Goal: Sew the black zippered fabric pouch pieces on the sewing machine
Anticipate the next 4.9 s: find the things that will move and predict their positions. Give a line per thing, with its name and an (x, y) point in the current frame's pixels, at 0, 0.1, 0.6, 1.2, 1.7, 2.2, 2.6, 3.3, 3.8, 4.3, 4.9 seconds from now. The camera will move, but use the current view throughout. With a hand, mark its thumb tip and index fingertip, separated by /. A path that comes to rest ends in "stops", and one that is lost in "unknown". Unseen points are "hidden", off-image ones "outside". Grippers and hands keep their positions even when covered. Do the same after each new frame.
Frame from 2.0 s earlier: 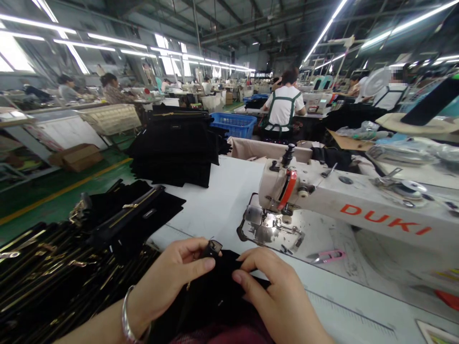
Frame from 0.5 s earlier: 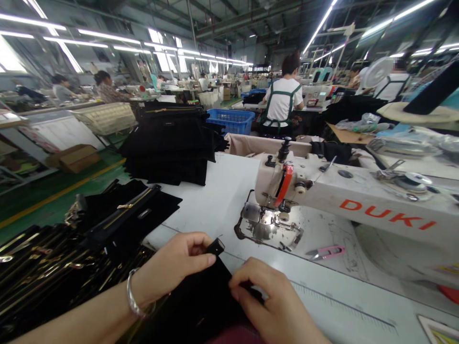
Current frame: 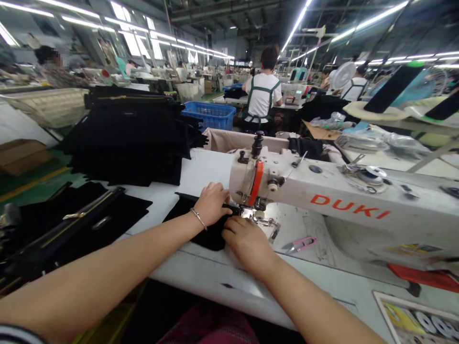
black zippered fabric pouch: (197, 220) (201, 221) (204, 213) (206, 214) (207, 214) (209, 215) (209, 215) (208, 207) (211, 206) (211, 204) (215, 192)
left hand: (229, 210)/(228, 205) (234, 207)/(232, 205) (238, 216)/(243, 215) (236, 223)/(242, 220) (237, 220)/(243, 219) (228, 242)/(239, 234) (229, 232)/(238, 223) (233, 232)/(244, 227) (230, 236)/(240, 236) (233, 233)/(240, 234) (238, 215)/(241, 216)
right hand: (226, 238)/(225, 240) (235, 233)/(232, 235) (240, 228)/(235, 227) (242, 236)/(235, 234) (243, 234)/(236, 233) (272, 246)/(252, 240) (246, 243)/(245, 236) (244, 246)/(238, 244) (246, 246)/(241, 241) (247, 247)/(239, 238) (246, 242)/(239, 229)

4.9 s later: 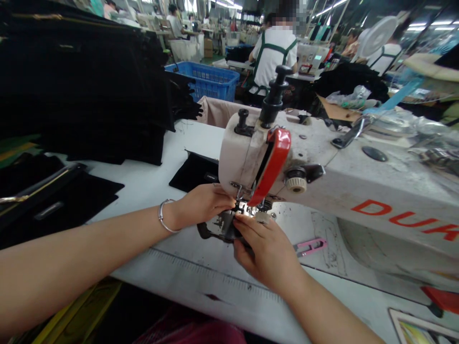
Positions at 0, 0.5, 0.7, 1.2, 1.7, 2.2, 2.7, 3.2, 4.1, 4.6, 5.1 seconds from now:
black zippered fabric pouch: (204, 176) (204, 174) (205, 174) (188, 247) (188, 250) (199, 238) (200, 240) (199, 246) (200, 246) (204, 226) (211, 202)
left hand: (233, 206)/(236, 206) (233, 202)/(234, 204) (231, 199)/(236, 201) (218, 218)/(236, 218) (226, 216)/(238, 223) (191, 223)/(186, 205) (154, 251)/(164, 256) (205, 307)/(223, 297) (206, 305)/(217, 307) (203, 278)/(223, 281) (216, 245)/(230, 245)
right hand: (240, 241)/(233, 224) (240, 240)/(232, 224) (240, 239)/(233, 224) (240, 241)/(230, 226) (243, 247)/(228, 231) (241, 247)/(228, 233) (232, 260)/(236, 268) (229, 325)/(217, 316) (232, 325)/(220, 315) (229, 301)/(217, 283) (237, 266)/(226, 251)

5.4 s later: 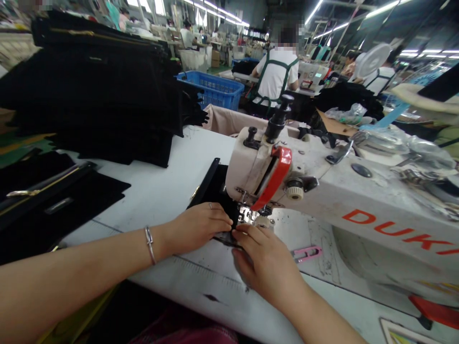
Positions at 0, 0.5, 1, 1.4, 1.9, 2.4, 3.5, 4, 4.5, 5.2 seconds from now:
black zippered fabric pouch: (217, 193) (218, 178) (217, 177) (192, 221) (192, 227) (198, 215) (208, 192) (203, 193) (203, 188) (204, 186)
left hand: (223, 229)/(234, 231) (233, 207)/(236, 213) (232, 205)/(236, 211) (229, 231)/(236, 223) (218, 272)/(232, 247) (223, 251)/(234, 240) (226, 221)/(231, 222) (230, 223)/(233, 227) (232, 214)/(234, 216) (232, 212)/(234, 215)
right hand: (239, 250)/(232, 235) (241, 236)/(236, 221) (239, 236)/(235, 222) (242, 237)/(235, 225) (246, 250)/(233, 251) (246, 247)/(231, 238) (249, 228)/(250, 229) (242, 233)/(236, 231) (247, 227)/(240, 223) (246, 227)/(239, 221)

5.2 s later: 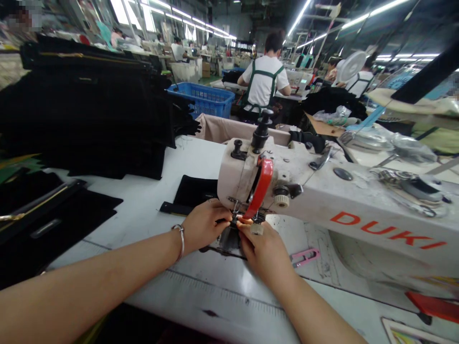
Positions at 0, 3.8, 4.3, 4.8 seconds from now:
black zippered fabric pouch: (42, 227) (42, 227) (62, 216) outside
left hand: (228, 220)/(231, 223) outside (54, 191)/(48, 187) outside

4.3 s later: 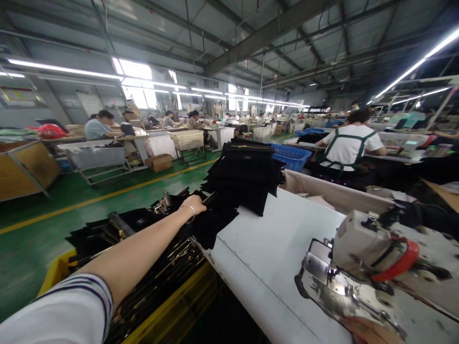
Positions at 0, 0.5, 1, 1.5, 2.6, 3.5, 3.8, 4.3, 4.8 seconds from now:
black zippered fabric pouch: (209, 220) (205, 227) outside outside (276, 258) (287, 260) (286, 260) (288, 256) (292, 257)
left hand: (206, 204)/(203, 201) (210, 214)/(210, 210) (283, 316)/(279, 297) (288, 319)/(282, 320) (317, 263)/(316, 258) (321, 286)/(337, 284) (322, 288)/(337, 287) (322, 305)/(336, 286) (315, 288)/(328, 289)

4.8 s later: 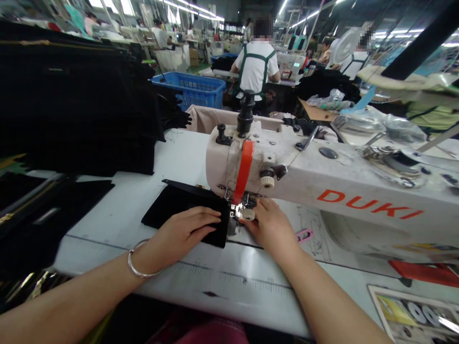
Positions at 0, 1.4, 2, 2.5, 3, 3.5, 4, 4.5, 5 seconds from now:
black zippered fabric pouch: (186, 210) (188, 204) (189, 204) (191, 196) (195, 181) (194, 177) (184, 256) (191, 260) (196, 240)
left hand: (209, 228)/(222, 221) (215, 243)/(226, 242) (214, 244)/(225, 244) (216, 234)/(225, 233) (223, 208)/(228, 212) (218, 201)/(227, 200) (210, 224)/(231, 222) (214, 226)/(231, 228) (218, 286)/(228, 246)
right hand: (246, 219)/(246, 216) (232, 252)/(227, 250) (232, 251)/(226, 248) (232, 250)/(224, 235) (233, 244)/(227, 224) (232, 242)/(225, 225) (236, 243)/(221, 230) (236, 252)/(219, 238) (233, 282)/(221, 273)

